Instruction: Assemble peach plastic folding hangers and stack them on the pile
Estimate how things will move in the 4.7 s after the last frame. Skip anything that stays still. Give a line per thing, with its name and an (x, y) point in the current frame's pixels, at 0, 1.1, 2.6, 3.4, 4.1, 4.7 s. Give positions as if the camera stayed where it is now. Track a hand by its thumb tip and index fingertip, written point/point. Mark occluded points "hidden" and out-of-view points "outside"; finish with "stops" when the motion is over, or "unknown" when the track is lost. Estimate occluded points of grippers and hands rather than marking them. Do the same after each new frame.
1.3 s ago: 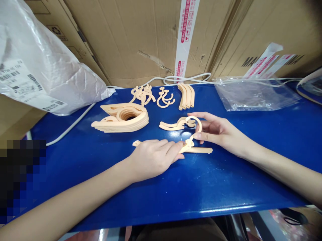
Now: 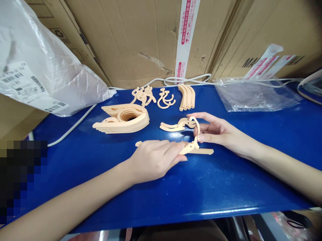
peach plastic hanger hook: (198, 129) (202, 125) (204, 125) (205, 125) (203, 126) (201, 127)
left hand: (188, 157)/(184, 146) (186, 154)/(182, 142) (185, 154)/(182, 142) (185, 153)/(178, 145) stops

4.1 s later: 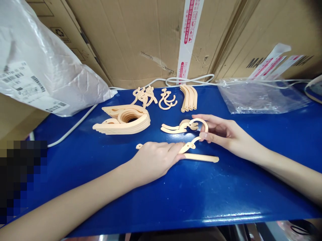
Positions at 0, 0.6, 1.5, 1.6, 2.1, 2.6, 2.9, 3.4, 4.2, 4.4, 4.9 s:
peach plastic hanger hook: (206, 129) (204, 130) (191, 127) (190, 126) (174, 119) (178, 121) (179, 123) (181, 126) (181, 127) (181, 126) (184, 125)
peach curved hanger arm: (175, 151) (175, 152) (168, 159) (168, 159) (153, 157) (155, 160) (155, 163) (155, 165) stops
peach curved hanger arm: (196, 157) (196, 157) (189, 158) (191, 156) (193, 152) (195, 147) (194, 149) (195, 150) (193, 154) stops
left hand: (185, 156)/(181, 147) (184, 157)/(182, 148) (180, 149)/(181, 152) (181, 148)/(180, 152) (174, 137)/(179, 136) (177, 137)/(186, 136) (177, 138)/(187, 136) (179, 142)/(188, 142) (180, 144)/(190, 145) stops
right hand: (200, 135)/(191, 117) (199, 137)/(190, 120) (192, 161)/(188, 161) (193, 159)/(189, 159) (195, 154)/(190, 154) (192, 152)/(185, 143) (193, 152)/(186, 143) (194, 152)/(189, 143) (192, 157)/(190, 148) (193, 159)/(191, 150) (194, 160)/(191, 151)

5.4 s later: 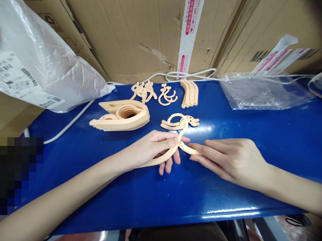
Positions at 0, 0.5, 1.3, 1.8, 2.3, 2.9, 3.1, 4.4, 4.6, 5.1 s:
peach plastic hanger hook: (186, 122) (187, 123) (194, 132) (197, 137) (186, 129) (194, 122) (196, 122) (200, 123) (198, 123) (198, 127)
peach curved hanger arm: (157, 161) (160, 160) (159, 158) (160, 158) (162, 156) (181, 156) (183, 155) (203, 154) (203, 152) (204, 149)
peach curved hanger arm: (195, 153) (196, 152) (203, 147) (204, 145) (193, 134) (200, 121) (202, 120) (203, 115) (202, 115) (199, 121)
peach hanger end clip: (176, 127) (176, 127) (176, 127) (176, 127) (176, 127) (176, 127) (176, 127) (177, 132) (177, 141) (178, 135)
left hand: (182, 139)/(192, 141) (184, 141)/(193, 146) (187, 160)/(170, 164) (189, 165)/(174, 163) (188, 164)/(172, 164) (186, 160)/(177, 157) (186, 157)/(178, 152) (180, 144)/(175, 132) (181, 146)/(183, 129) (176, 142)/(178, 136)
right hand: (196, 157)/(192, 148) (196, 158)/(192, 149) (195, 159)/(194, 130) (210, 148)/(204, 136) (198, 149)/(191, 144) (201, 135)/(202, 136) (205, 136)/(200, 135) (211, 126)/(204, 131) (212, 125)/(203, 131) (209, 126)/(203, 126)

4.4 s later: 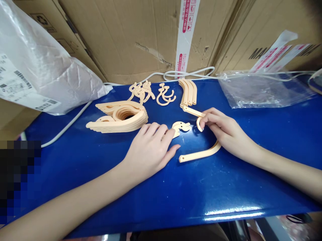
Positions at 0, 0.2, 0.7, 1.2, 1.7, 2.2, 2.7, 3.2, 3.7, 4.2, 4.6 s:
peach plastic hanger hook: (199, 123) (197, 123) (197, 127) (196, 129) (196, 129) (202, 122) (201, 126) (202, 122) (202, 121) (201, 122) (200, 122)
peach curved hanger arm: (202, 155) (202, 153) (203, 150) (198, 150) (201, 157) (201, 143) (199, 146) stops
peach curved hanger arm: (201, 115) (201, 115) (198, 121) (199, 124) (199, 121) (207, 114) (206, 118) (207, 114) (208, 113) (207, 114) (205, 114)
peach hanger end clip: (175, 133) (175, 143) (177, 136) (175, 139) (175, 138) (168, 142) (173, 138) (175, 143) (175, 143) (175, 146) (175, 147)
left hand: (178, 145)/(173, 133) (180, 147)/(181, 130) (175, 143)/(176, 137) (172, 141)/(173, 139) (171, 139)/(171, 139) (175, 139)/(167, 137) (178, 141)/(170, 141) (179, 145)/(171, 148) (180, 145)/(170, 150) (183, 150)/(169, 150) (182, 151)/(169, 151)
right hand: (210, 126)/(202, 131) (211, 125)/(202, 131) (208, 126)/(202, 126) (194, 155)/(194, 147) (195, 159)/(190, 157) (195, 148)/(192, 141) (195, 152)/(186, 142) (194, 148)/(185, 138) (194, 147)/(185, 137) (193, 148)/(189, 140) (192, 150)/(188, 142)

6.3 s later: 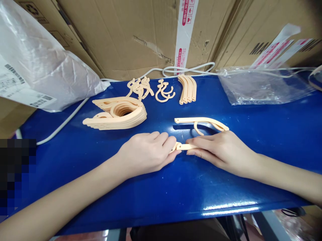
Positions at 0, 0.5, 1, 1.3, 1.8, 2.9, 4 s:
peach plastic hanger hook: (196, 126) (199, 126) (199, 127) (199, 126) (195, 123) (193, 126) (188, 120)
peach curved hanger arm: (195, 146) (194, 148) (194, 149) (195, 148) (197, 144) (198, 140) (197, 148)
peach curved hanger arm: (202, 120) (206, 119) (206, 119) (206, 119) (202, 117) (196, 118) (193, 114)
peach hanger end clip: (174, 147) (171, 150) (171, 151) (171, 152) (169, 148) (166, 145) (177, 129)
left hand: (177, 148)/(164, 150) (177, 149)/(164, 151) (177, 149)/(164, 152) (176, 149)/(164, 153) (177, 147)/(164, 152) (173, 142)/(164, 146) (170, 152)/(176, 153)
right hand: (191, 152)/(190, 151) (191, 152)/(189, 145) (191, 153)/(189, 146) (192, 152)/(189, 146) (191, 149)/(186, 137) (204, 124)/(199, 126) (203, 122)/(193, 121)

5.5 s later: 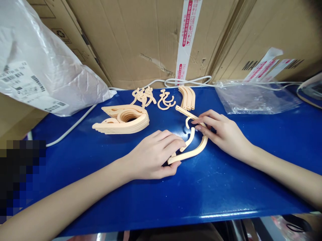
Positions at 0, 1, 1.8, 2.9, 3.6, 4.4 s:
peach plastic hanger hook: (188, 121) hidden (204, 162) (187, 145) (184, 144) (179, 140)
peach curved hanger arm: (192, 154) (191, 158) (202, 191) (187, 164) (173, 157) (168, 157)
peach curved hanger arm: (193, 117) (183, 133) (201, 156) (191, 147) (194, 146) (185, 145)
peach hanger end clip: (188, 142) hidden hidden hidden (164, 133) (174, 130)
peach hanger end clip: hidden hidden hidden (200, 133) (206, 126) (204, 121)
left hand: (178, 160)/(185, 148) (175, 149)/(186, 145) (187, 171)/(189, 170) (176, 150)/(182, 150) (169, 141)/(175, 146) (174, 143)/(177, 138)
right hand: (198, 127)/(193, 125) (197, 143)/(188, 144) (182, 160)/(173, 154) (203, 117)/(202, 114) (195, 130)/(192, 119) (199, 125)/(192, 116)

